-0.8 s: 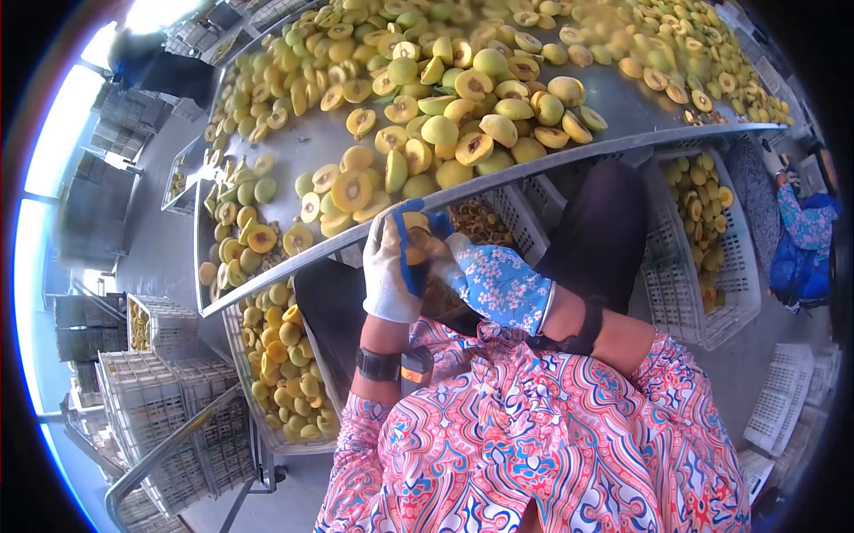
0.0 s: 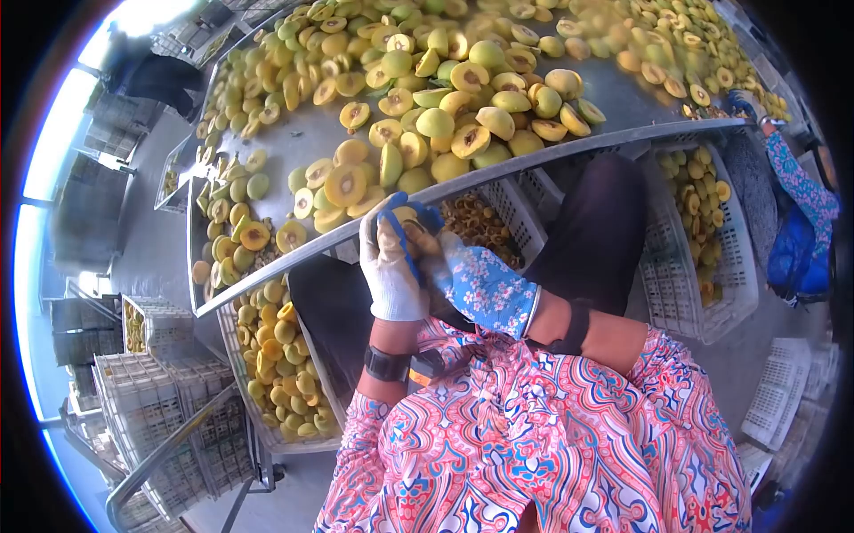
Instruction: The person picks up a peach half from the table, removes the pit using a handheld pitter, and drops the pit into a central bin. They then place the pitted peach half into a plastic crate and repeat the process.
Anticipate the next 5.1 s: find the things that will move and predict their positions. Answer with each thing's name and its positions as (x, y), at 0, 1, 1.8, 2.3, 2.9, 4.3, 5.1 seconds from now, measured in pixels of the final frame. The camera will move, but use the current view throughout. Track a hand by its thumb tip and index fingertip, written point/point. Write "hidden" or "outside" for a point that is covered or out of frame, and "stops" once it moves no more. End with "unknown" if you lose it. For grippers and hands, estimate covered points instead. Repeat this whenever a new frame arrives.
wooden-handled pitter: (423, 240) (422, 250) (417, 271) (384, 293) (415, 290) (412, 252) (396, 273)
yellow peach half: (407, 227) (408, 235) (396, 243) (362, 263) (271, 375) hidden hidden
large yellow peach half: (346, 185) (346, 185) (346, 185) (346, 185) (346, 185) (378, 253) (380, 253)
left hand: (383, 214)/(396, 198) (382, 220)/(403, 208) (379, 230)/(402, 213) (347, 251)/(363, 236) (265, 370)/(265, 366) (341, 232)/(388, 222) (352, 242)/(376, 218)
right hand: (427, 274)/(425, 252) (430, 281)/(427, 264) (423, 262)/(428, 294) (387, 280)/(388, 313) (419, 282)/(433, 307) (413, 279)/(420, 253) (398, 277)/(400, 299)

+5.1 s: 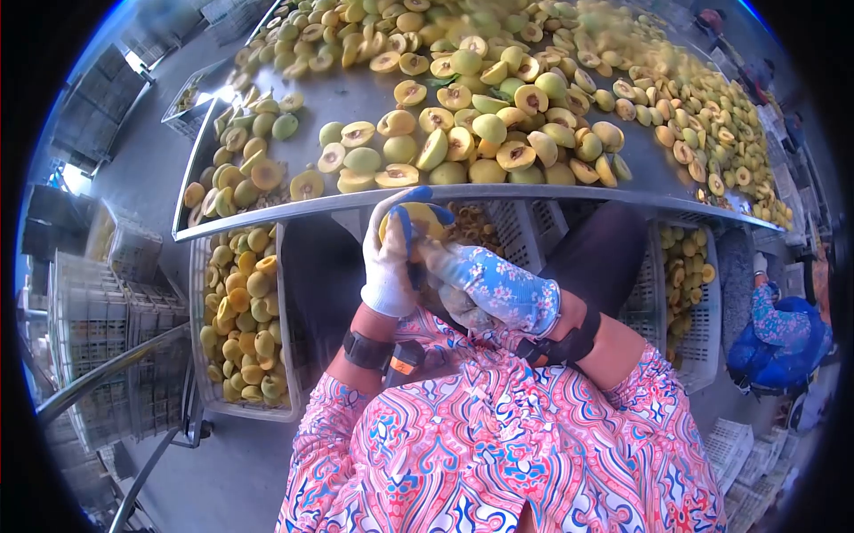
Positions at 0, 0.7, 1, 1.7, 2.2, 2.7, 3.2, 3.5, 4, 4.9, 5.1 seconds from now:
wooden-handled pitter: (434, 251) (442, 273) (445, 260) (405, 198) (416, 228) (421, 228) (415, 241) (413, 251) (452, 251) (466, 258) (465, 224)
large yellow peach half: (415, 228) (301, 252) hidden hidden hidden hidden hidden hidden hidden hidden hidden
yellow peach half: hidden hidden hidden (363, 179) (403, 211) (406, 211) (405, 223) (408, 223) (292, 260) hidden hidden
greenish-yellow peach half: (363, 161) (363, 161) (363, 161) (363, 161) (363, 161) (363, 161) (363, 161) (363, 161) (363, 161) (368, 153) (346, 145)
left hand: (398, 207)/(423, 193) (301, 244)/(296, 229) (246, 212)/(225, 194) (342, 146)/(374, 159) (381, 185)/(402, 172) (374, 188)/(402, 172) (370, 187)/(411, 190) (367, 194)/(407, 189) (272, 242)/(290, 236) (376, 164)/(369, 138) (335, 115)/(350, 124)
right hand: (434, 256)/(429, 277) (453, 269)/(448, 303) (450, 263)/(462, 289) (407, 236)/(397, 207) (412, 255)/(417, 234) (422, 265)/(425, 246) (416, 271)/(418, 256) (413, 255)/(412, 284) (458, 247)/(463, 275) (466, 281)/(464, 257) (464, 247)/(466, 230)

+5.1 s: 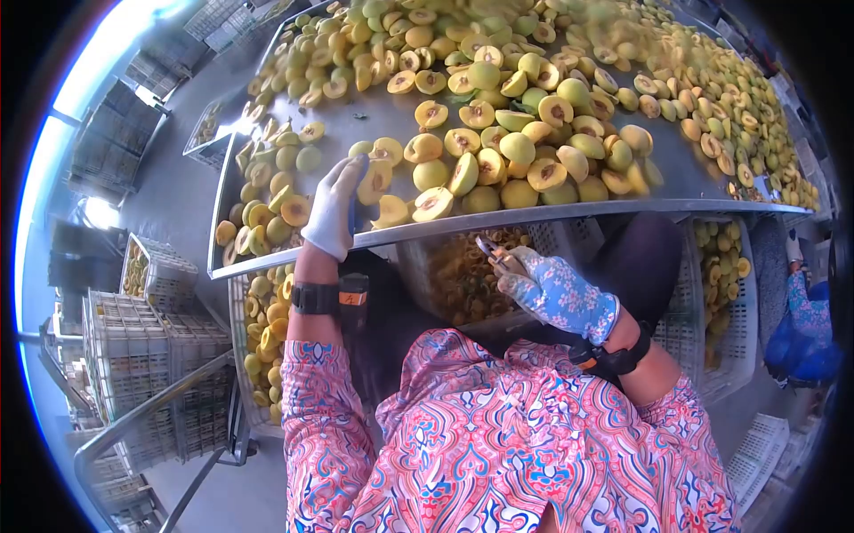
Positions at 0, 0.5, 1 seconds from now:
wooden-handled pitter: (502, 257) (456, 267) (464, 274)
greenish-yellow peach half: (374, 181) (432, 258) (441, 260)
left hand: (358, 155)/(375, 160) (408, 219)/(442, 229) (421, 216)/(459, 230)
right hand: (502, 282)/(502, 262) (464, 301)/(467, 270) (471, 302)/(457, 274)

